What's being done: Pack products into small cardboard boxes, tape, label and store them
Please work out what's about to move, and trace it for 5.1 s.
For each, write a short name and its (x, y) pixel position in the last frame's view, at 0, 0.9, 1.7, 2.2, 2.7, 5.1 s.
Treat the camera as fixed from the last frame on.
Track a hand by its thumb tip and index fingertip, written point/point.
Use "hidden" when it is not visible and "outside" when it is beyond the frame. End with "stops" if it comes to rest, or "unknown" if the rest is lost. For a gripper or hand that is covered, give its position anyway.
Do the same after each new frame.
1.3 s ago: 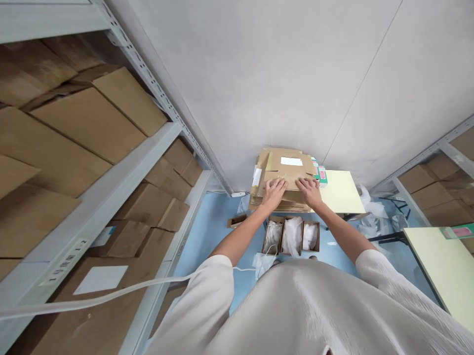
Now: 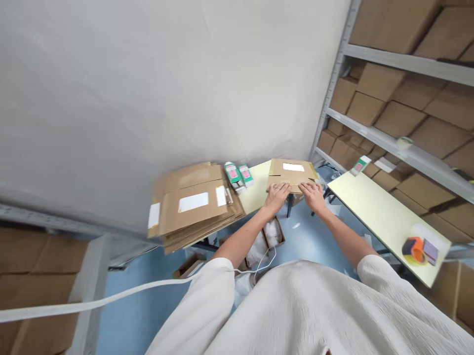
small cardboard box with white label: (293, 176) (377, 198) (371, 195) (369, 197) (368, 198) (380, 185)
left hand: (285, 193)/(293, 188) (363, 201)/(372, 203) (356, 199)/(362, 199) (357, 205)/(364, 202) (353, 199)/(360, 198) (370, 175)/(374, 171)
right hand: (304, 193)/(297, 186) (380, 213)/(375, 205) (371, 206)/(370, 202) (370, 206)/(375, 203) (363, 208)/(369, 207) (402, 192)/(401, 198)

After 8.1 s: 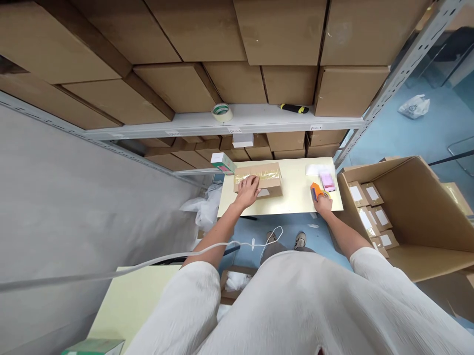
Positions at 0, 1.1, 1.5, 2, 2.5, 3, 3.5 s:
small cardboard box with white label: (260, 180) (249, 182) (258, 187) stops
orange and blue tape dispenser: (317, 193) (259, 170) (257, 170) (260, 174) (261, 174) (258, 172) (265, 172)
right hand: (314, 200)/(315, 198) (276, 172)/(275, 173) (274, 170)/(274, 172) (276, 175)/(273, 171) (275, 182)/(277, 176) (274, 181)/(276, 172) (278, 180)/(282, 171)

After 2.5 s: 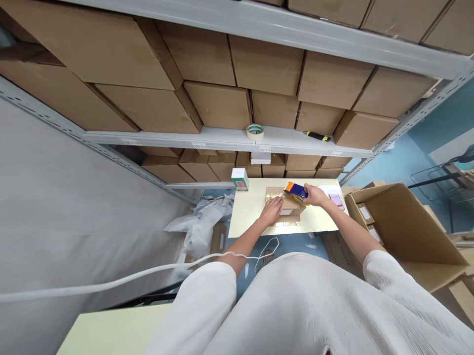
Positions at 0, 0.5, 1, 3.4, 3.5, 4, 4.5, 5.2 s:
orange and blue tape dispenser: (296, 191) (294, 190) (300, 189) (285, 191) (285, 190) (285, 189) (285, 190) (290, 192)
left hand: (281, 209)/(285, 200) (280, 209)/(285, 201) (280, 200)/(284, 195) (254, 194)/(244, 189) (255, 194)/(246, 189) (264, 200)/(258, 195) (265, 198)/(265, 191) (277, 209)/(277, 187)
right hand: (304, 200)/(306, 193) (303, 198)/(305, 189) (306, 197)/(310, 189) (296, 197)/(296, 189) stops

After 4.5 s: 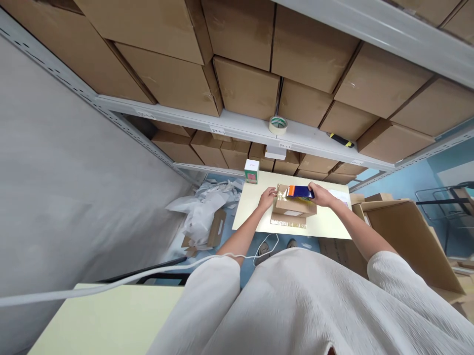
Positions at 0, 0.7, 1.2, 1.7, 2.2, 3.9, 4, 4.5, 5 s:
small cardboard box with white label: (293, 207) (295, 207) (300, 203) (303, 204) (303, 204) (300, 204) (300, 204) (302, 205) (298, 204)
orange and blue tape dispenser: (301, 192) (316, 197) (348, 203) (350, 204) (345, 201) (340, 203) (340, 203) (338, 206) (346, 212)
left hand: (275, 195)/(276, 188) (285, 209)/(289, 187) (285, 208)/(288, 187) (285, 208)/(288, 187) (291, 212)/(296, 190) (292, 211)/(295, 193) (291, 211)/(294, 193) (287, 201)/(285, 189) (290, 194)/(279, 184)
right hand: (310, 198)/(310, 192) (315, 200)/(310, 195) (345, 211)/(341, 205) (342, 211)/(335, 204) (327, 208)/(325, 202) (329, 205)/(330, 206) (329, 208)/(330, 208) (325, 211)/(327, 209) (304, 196)/(314, 191)

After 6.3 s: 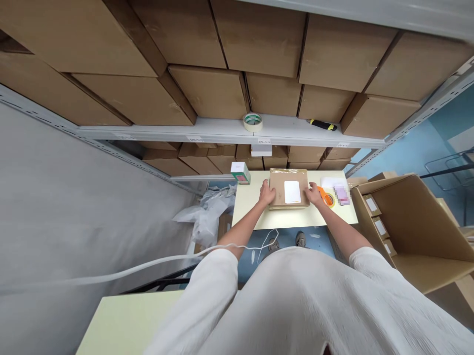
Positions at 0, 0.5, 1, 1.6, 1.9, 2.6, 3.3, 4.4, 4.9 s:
right hand: (305, 188)/(308, 183) (312, 179)/(309, 176) (311, 183)/(309, 181) (299, 188)/(299, 189) (304, 192)/(306, 187) (300, 200)/(297, 178) (302, 197)/(301, 184) (293, 347)/(281, 340) outside

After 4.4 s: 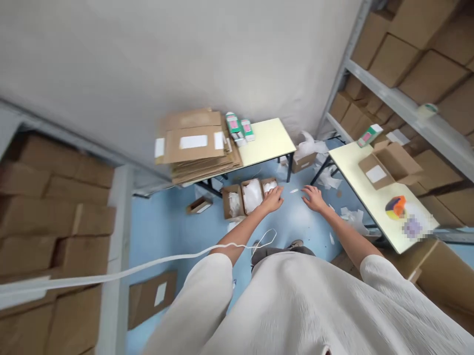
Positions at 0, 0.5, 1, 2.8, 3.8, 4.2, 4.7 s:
crumpled white packing paper: (234, 203) (234, 203) (234, 203) (229, 204) (219, 200) (233, 195) (309, 176)
left hand: (282, 200)/(284, 187) (212, 234)/(216, 222) (202, 227)/(207, 218) (221, 219)/(225, 216) (207, 217)/(214, 213) (216, 208)/(224, 201) (291, 187)/(300, 182)
right hand: (303, 197)/(300, 191) (242, 217)/(240, 211) (228, 213)/(225, 210) (230, 207)/(229, 205) (222, 200)/(220, 196) (237, 196)/(235, 189) (310, 181)/(310, 174)

